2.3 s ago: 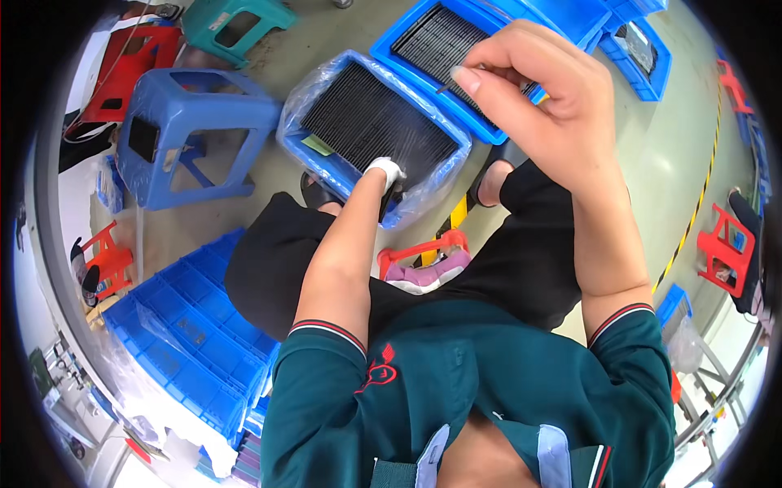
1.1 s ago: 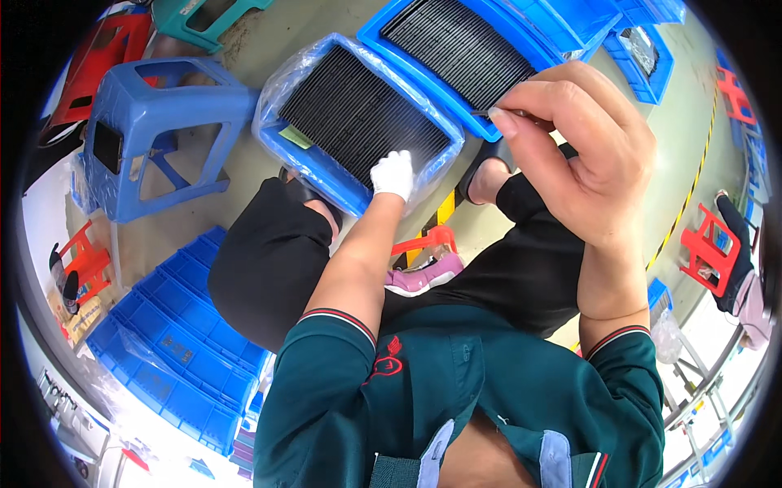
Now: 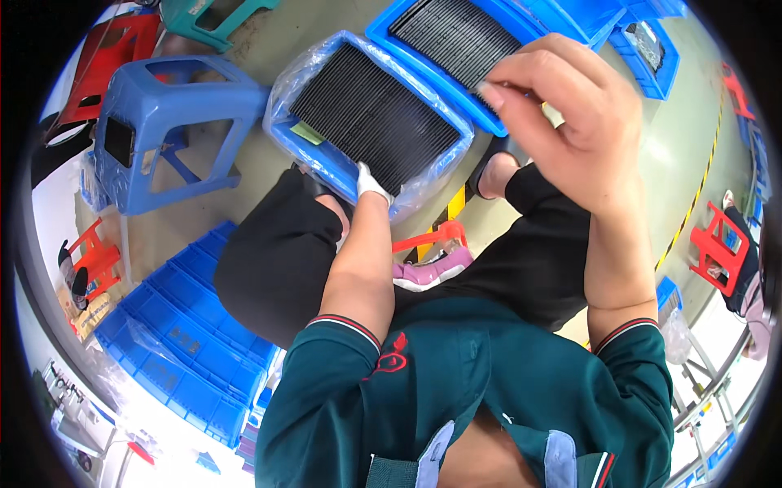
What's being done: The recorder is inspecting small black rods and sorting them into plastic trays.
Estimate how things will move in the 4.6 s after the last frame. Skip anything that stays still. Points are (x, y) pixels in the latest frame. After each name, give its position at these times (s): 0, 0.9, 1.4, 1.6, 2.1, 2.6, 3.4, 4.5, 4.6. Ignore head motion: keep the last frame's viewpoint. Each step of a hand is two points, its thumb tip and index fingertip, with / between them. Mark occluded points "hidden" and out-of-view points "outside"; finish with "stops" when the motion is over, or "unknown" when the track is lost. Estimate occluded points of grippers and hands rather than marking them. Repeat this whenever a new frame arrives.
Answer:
small thin metal gauge: (475, 91) (582, 188) (613, 174) (612, 173) (611, 174) (555, 141) (310, 161) (307, 184) (308, 183)
bunch of black rods: hidden hidden (456, 39) (456, 36) (471, 49) (408, 97) (219, 168) (237, 157) (238, 157)
left hand: (360, 161)/(381, 165) (461, 65)/(442, 48) (457, 47)/(444, 31) (453, 38)/(444, 32) (477, 60)/(481, 60) (414, 85)/(429, 70) (203, 151)/(209, 120) (239, 132)/(236, 116) (237, 131)/(235, 117)
right hand: (499, 85)/(497, 75) (590, 197)/(602, 190) (621, 191)/(633, 174) (622, 191)/(631, 174) (618, 189)/(631, 173) (574, 145)/(575, 143) (323, 144)/(326, 131) (323, 170)/(319, 165) (323, 168)/(317, 163)

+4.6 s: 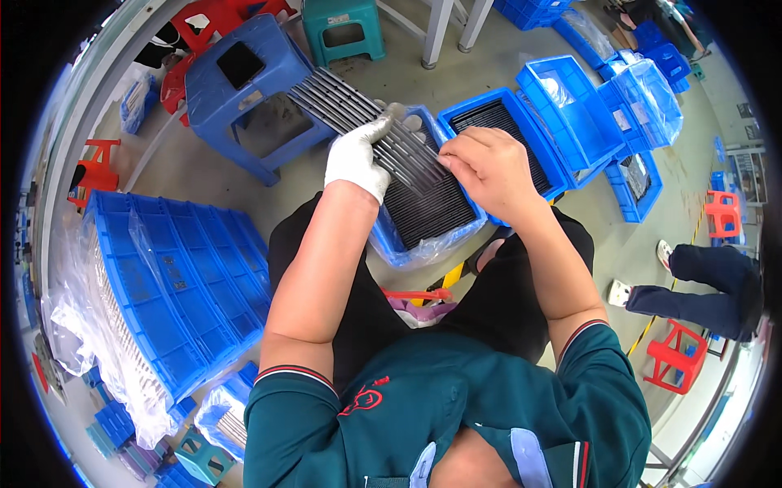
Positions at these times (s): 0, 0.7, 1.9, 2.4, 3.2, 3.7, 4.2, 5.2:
small thin metal gauge: (435, 162) (429, 162) (436, 153) (431, 159) (422, 168) (426, 165) (421, 172) (427, 159)
right hand: (449, 158)/(451, 153) (442, 158)/(443, 152) (448, 146)/(447, 141) (443, 157)/(445, 151) (437, 168)/(439, 162) (440, 163)/(441, 157) (437, 168)/(437, 162) (441, 159)/(442, 155)

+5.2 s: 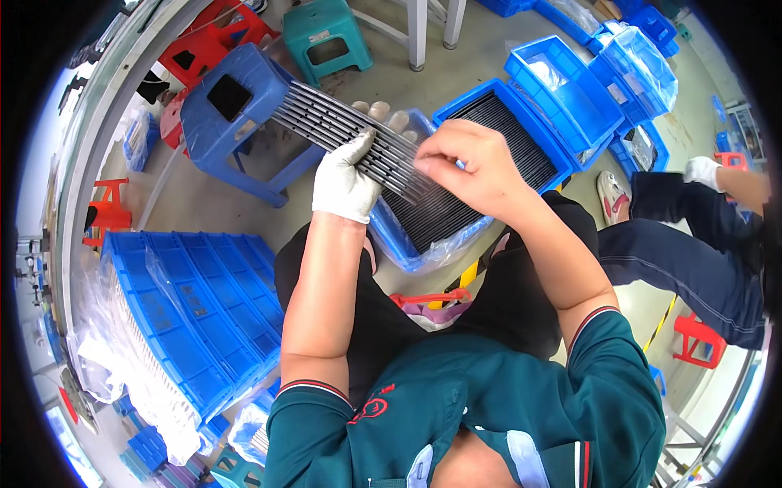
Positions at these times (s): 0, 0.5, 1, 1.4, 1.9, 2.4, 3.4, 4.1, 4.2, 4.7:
small thin metal gauge: (412, 167) (405, 186) (403, 187) (405, 192) (502, 108) (550, 132) (540, 133) (527, 132) (527, 132) (518, 134)
bunch of black rods: (353, 139) (350, 139) (351, 140) (360, 140) (400, 176) (433, 209) hidden hidden hidden hidden
left hand: (367, 131)/(363, 107) (367, 132)/(362, 107) (366, 131)/(364, 111) (373, 133)/(371, 113) (415, 174)/(417, 165) (427, 238)/(420, 226) (432, 210)/(435, 202) (434, 211)/(429, 199) (416, 209)/(405, 207) (393, 209)/(410, 216)
right hand: (426, 165)/(426, 161) (419, 179)/(417, 173) (414, 182)/(417, 175) (418, 186)/(420, 180) (512, 112)/(514, 105) (561, 129)/(568, 125) (551, 136)/(553, 126) (540, 133)/(540, 126) (539, 132)/(538, 125) (532, 134)/(533, 126)

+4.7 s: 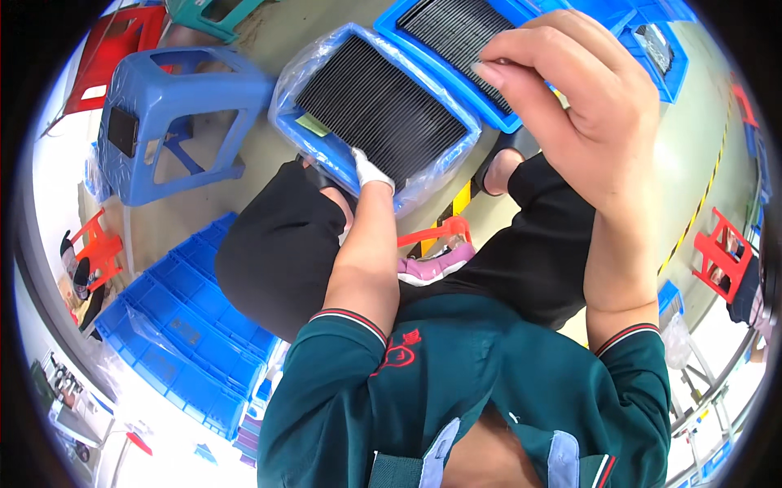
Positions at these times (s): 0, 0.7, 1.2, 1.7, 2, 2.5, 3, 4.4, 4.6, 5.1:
small thin metal gauge: (472, 67) hidden hidden hidden hidden hidden (594, 131) (374, 41) (358, 55) (347, 52)
bunch of black rods: hidden hidden hidden (505, 60) (507, 63) (498, 58) (423, 54) (236, 125) (228, 137) (252, 134)
left hand: (356, 145)/(380, 143) (464, 62)/(445, 48) (509, 80)/(499, 60) (504, 72)/(498, 57) (504, 67)/(497, 56) (504, 60)/(508, 58) (416, 21)/(433, 12) (216, 104)/(219, 64) (207, 117)/(209, 73) (245, 107)/(256, 72)
right hand: (503, 62)/(501, 48) (623, 192)/(633, 184) (613, 211)/(619, 188) (624, 209)/(627, 185) (628, 213)/(629, 187) (622, 213)/(634, 193) (618, 134)/(614, 130) outside/(405, 1) (395, 29)/(377, 29) (375, 28)/(364, 29)

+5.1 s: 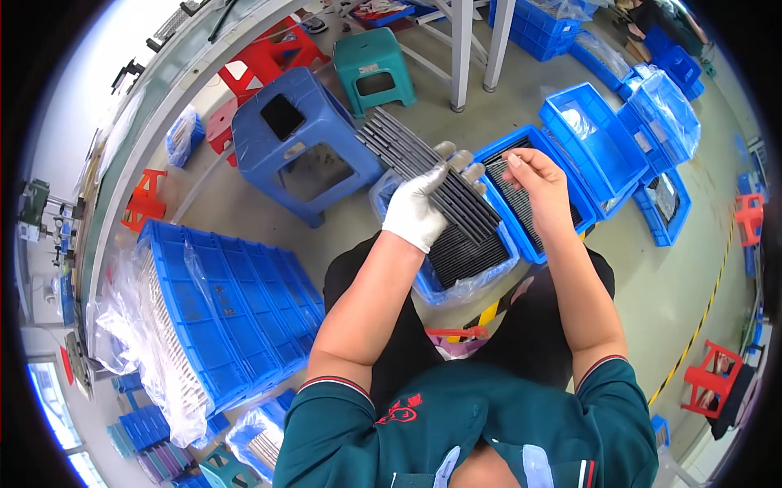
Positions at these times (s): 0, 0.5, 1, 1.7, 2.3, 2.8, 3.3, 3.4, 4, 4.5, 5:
small thin metal gauge: (495, 162) (495, 168) (475, 193) (467, 210) (476, 198) (475, 198) (469, 207) stops
bunch of black rods: (429, 177) (421, 177) (408, 179) stops
left hand: (438, 160)/(447, 148) (427, 159)/(435, 144) (414, 157)/(417, 149) (424, 164)/(424, 158) (422, 163)/(424, 151) (415, 162)/(424, 144) (416, 163)/(424, 145) (420, 164)/(426, 145) (422, 169)/(427, 144) stops
right hand: (512, 157)/(504, 155) (510, 162)/(504, 161) (486, 192)/(486, 186) (481, 206)/(482, 200) (484, 194)/(488, 189) (487, 194)/(489, 189) (483, 207)/(483, 202) (482, 208)/(483, 204) (484, 201)/(486, 195) stops

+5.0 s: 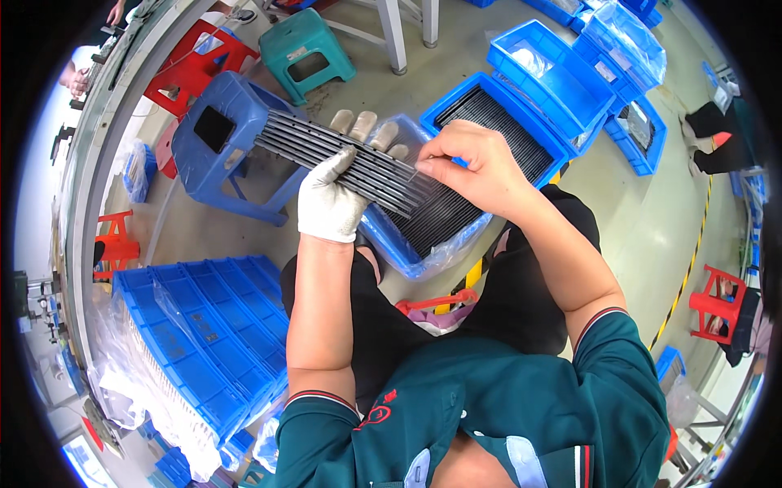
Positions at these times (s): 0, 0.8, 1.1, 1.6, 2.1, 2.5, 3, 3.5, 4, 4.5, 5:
small thin metal gauge: (413, 174) (411, 176) (410, 172) (410, 172) (421, 142) hidden hidden hidden (423, 35) (366, 82) (367, 64)
bunch of black rods: (343, 162) (341, 166) (340, 166) (344, 166) (339, 164) (328, 164) (330, 160) (292, 165) (375, 170) (408, 189) (380, 177)
single black rod: hidden hidden hidden hidden hidden hidden (336, 144) (348, 152) (439, 138) (426, 177) hidden
left hand: (350, 155)/(348, 115) (352, 153)/(338, 127) (352, 154)/(338, 129) (353, 154)/(344, 129) (347, 155)/(340, 123) (340, 154)/(330, 120) (331, 141)/(329, 121) (285, 142)/(286, 129) (385, 156)/(395, 140) (413, 164)/(436, 164) (386, 160)/(392, 143)
right hand: (426, 165)/(427, 158) (425, 166)/(423, 159) (424, 165)/(424, 159) (423, 164)/(425, 157) (434, 139)/(420, 135) (419, 188)/(423, 186) (424, 183)/(431, 186) (487, 167)/(483, 168) (447, 37)/(447, 37) (367, 97)/(378, 95) (394, 75)/(381, 64)

